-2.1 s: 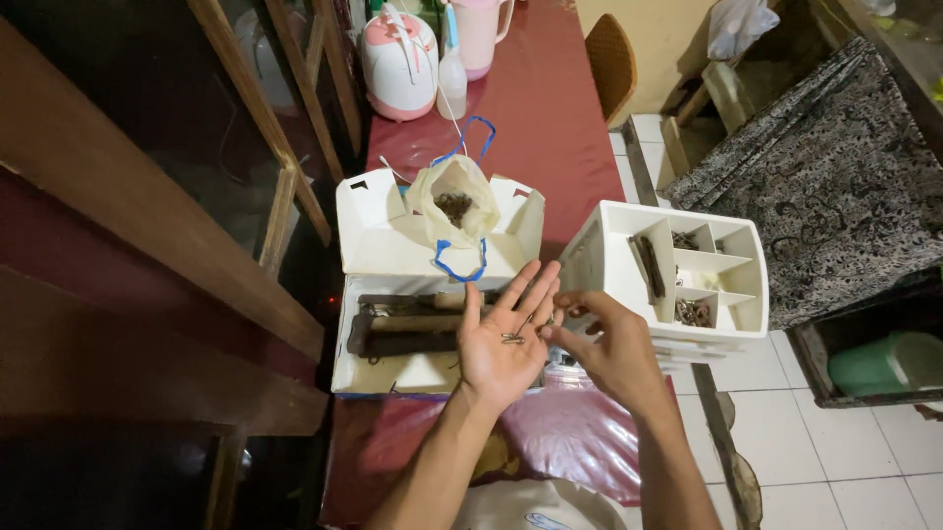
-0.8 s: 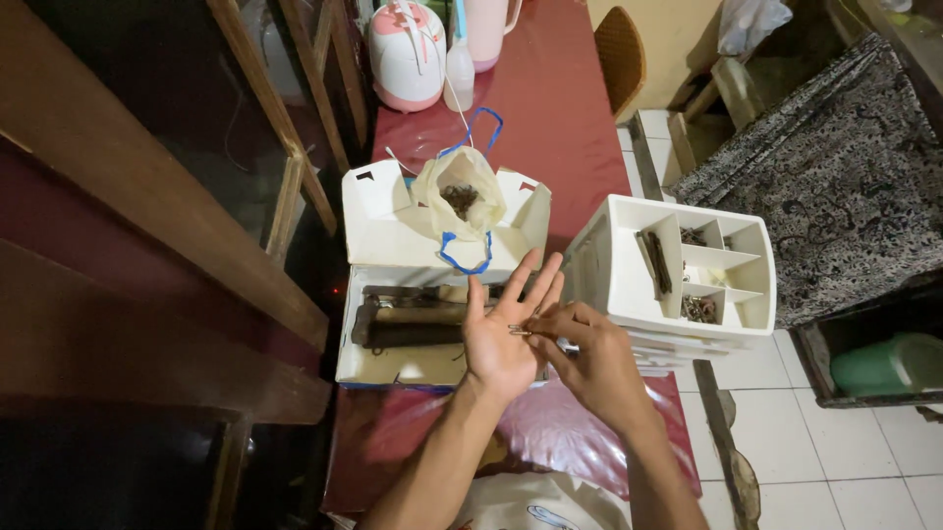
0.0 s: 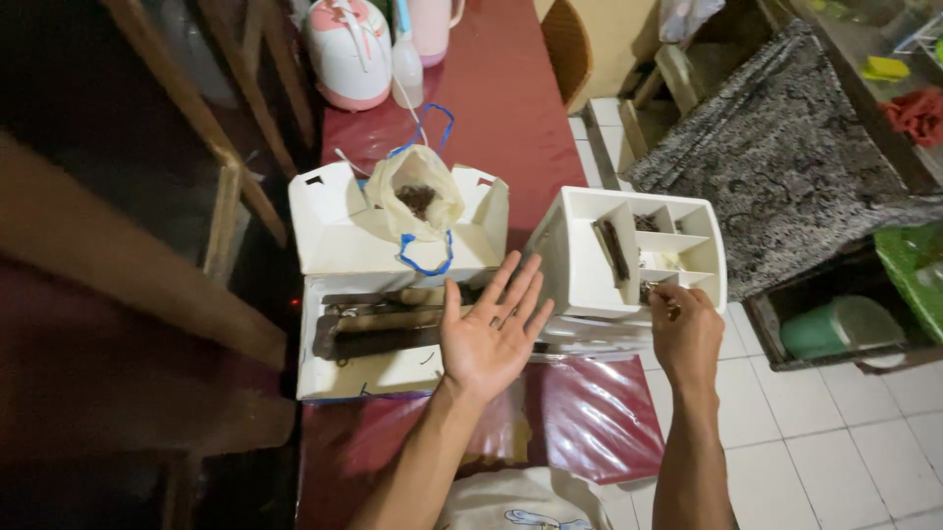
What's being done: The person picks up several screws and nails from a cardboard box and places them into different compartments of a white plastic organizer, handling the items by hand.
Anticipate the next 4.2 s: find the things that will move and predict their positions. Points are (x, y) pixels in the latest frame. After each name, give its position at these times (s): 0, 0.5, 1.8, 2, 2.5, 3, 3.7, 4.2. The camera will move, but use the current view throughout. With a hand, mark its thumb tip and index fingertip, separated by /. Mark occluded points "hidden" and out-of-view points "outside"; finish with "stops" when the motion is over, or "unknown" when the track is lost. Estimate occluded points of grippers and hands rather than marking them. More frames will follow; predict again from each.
dark metal hammer: (387, 342) (387, 342) (387, 342) (387, 342) (387, 342) (387, 342) (395, 301) (388, 327)
left hand: (448, 277)/(516, 252) (449, 277)/(525, 258) (432, 272)/(505, 253) (421, 276)/(488, 255) (367, 285)/(388, 280) (406, 361)/(405, 367) (401, 355)/(408, 323) (414, 351)/(421, 327)
right hand: (652, 293)/(656, 286) (517, 329)/(507, 313) (489, 327)/(480, 309) (491, 277)/(494, 268) (466, 265)/(463, 254) (471, 368)/(470, 372) (480, 332)/(475, 304) (467, 348)/(464, 337)

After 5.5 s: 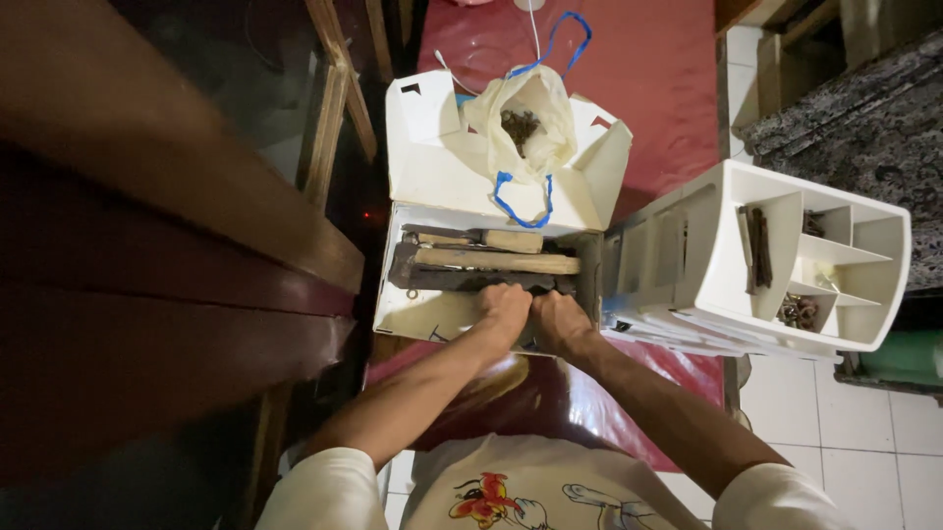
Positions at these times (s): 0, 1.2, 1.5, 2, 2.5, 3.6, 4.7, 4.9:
short silver bolts: hidden (584, 312) (538, 303) (478, 292) (476, 296) (450, 302) (418, 286) (420, 288)
wooden-handled hammer: (485, 261) (485, 261) (485, 261) (485, 261) (485, 261) (499, 278) (487, 313) (487, 317)
dark metal hammer: (471, 280) (471, 280) (471, 280) (471, 280) hidden (496, 298) (479, 328) (480, 334)
left hand: (516, 304)/(518, 309) (528, 282)/(548, 295) (524, 269)/(588, 279) (463, 256)/(499, 231) (442, 257)/(501, 233) (440, 270)/(476, 245) (403, 253)/(440, 225) (406, 253)/(444, 226)
right hand: (541, 319)/(541, 319) (616, 325)/(616, 292) (573, 349)/(559, 313) (564, 320)/(568, 320) (551, 337)/(554, 330) (505, 315)/(500, 268) (521, 344)/(514, 306) (530, 353)/(500, 293)

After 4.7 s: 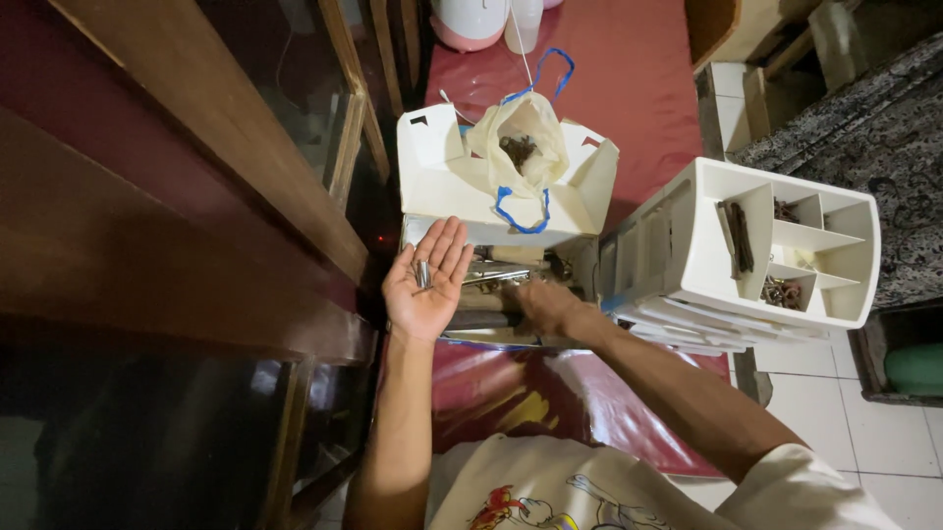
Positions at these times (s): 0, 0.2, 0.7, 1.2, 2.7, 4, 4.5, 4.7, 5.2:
wooden-handled chisel: (505, 253) (505, 253) (505, 253) (494, 253) (523, 310) (533, 309) hidden hidden hidden
right hand: (518, 333)/(510, 300) (526, 341)/(498, 289) (525, 324)/(496, 291) (503, 296)/(504, 257) (509, 292)/(515, 248) (518, 329)/(500, 316) (496, 290)/(512, 268) (499, 290)/(504, 269) (498, 300)/(492, 272)

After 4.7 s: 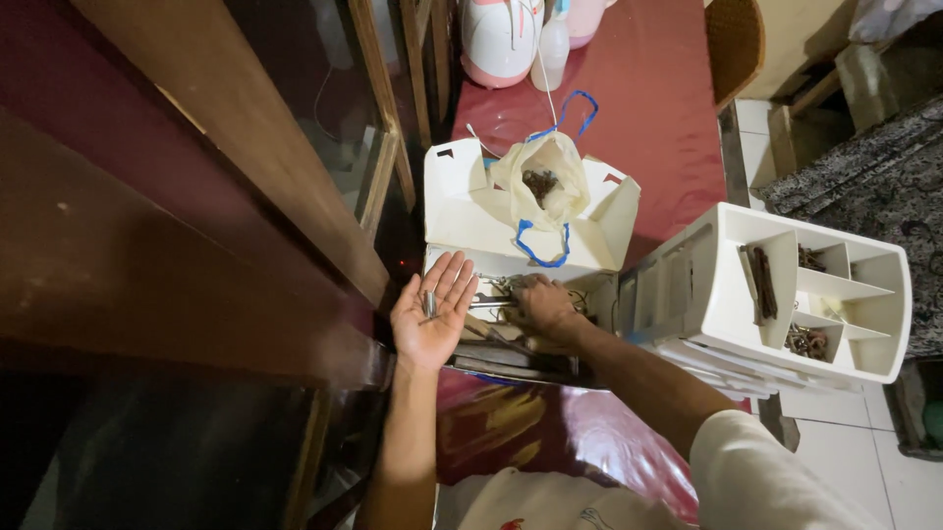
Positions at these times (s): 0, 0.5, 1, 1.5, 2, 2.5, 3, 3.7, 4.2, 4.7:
short silver bolts: (429, 303) (435, 302) (435, 303) (436, 299) (443, 300) (444, 303) (444, 305) (464, 311) hidden hidden
handful of nails and screws: hidden hidden hidden hidden hidden hidden (509, 286) (528, 282) (460, 299) (437, 297)
chrome socket wrench: (497, 303) (497, 307) (499, 301) (496, 347) (513, 348) stops
left hand: (416, 274)/(449, 255) (424, 271)/(456, 252) (424, 273)/(457, 253) (425, 269)/(458, 250) (431, 270)/(465, 253) (433, 274)/(466, 257) (435, 277)/(467, 260) (456, 288)/(486, 279) (453, 274)/(471, 266) (425, 275)/(447, 266)
right hand: (513, 319)/(518, 298) (512, 330)/(507, 302) (516, 316)/(502, 287) (513, 348)/(496, 334) (527, 334)/(514, 315) (516, 327)/(510, 302) (514, 302)/(521, 274) (529, 291)/(530, 281) (529, 273)/(521, 264) (527, 309)/(521, 287)

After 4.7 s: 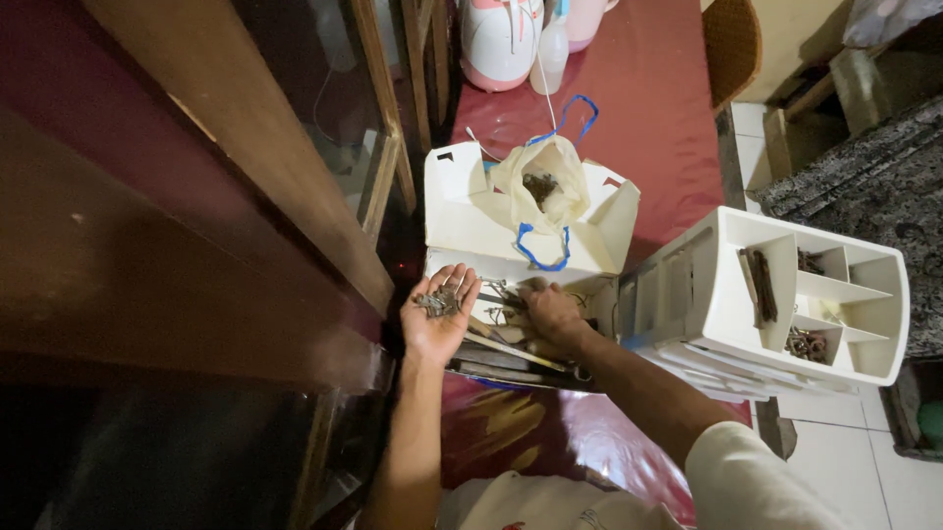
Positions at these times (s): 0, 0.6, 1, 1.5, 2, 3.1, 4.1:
handful of nails and screws: (438, 302) (430, 297) (437, 301) (439, 304) (444, 303) (470, 304) (442, 301)
left hand: (426, 279)/(448, 270) (417, 270)/(441, 262) (423, 275)/(448, 266) (426, 281)/(450, 269) (431, 282)/(457, 269) (469, 282)/(472, 283) (431, 281)/(450, 273)
right hand: (527, 313)/(521, 291) (537, 336)/(525, 306) (517, 340)/(510, 317) (486, 319)/(519, 280) (488, 310)/(494, 279) (481, 298)/(478, 283) (534, 315)/(543, 309)

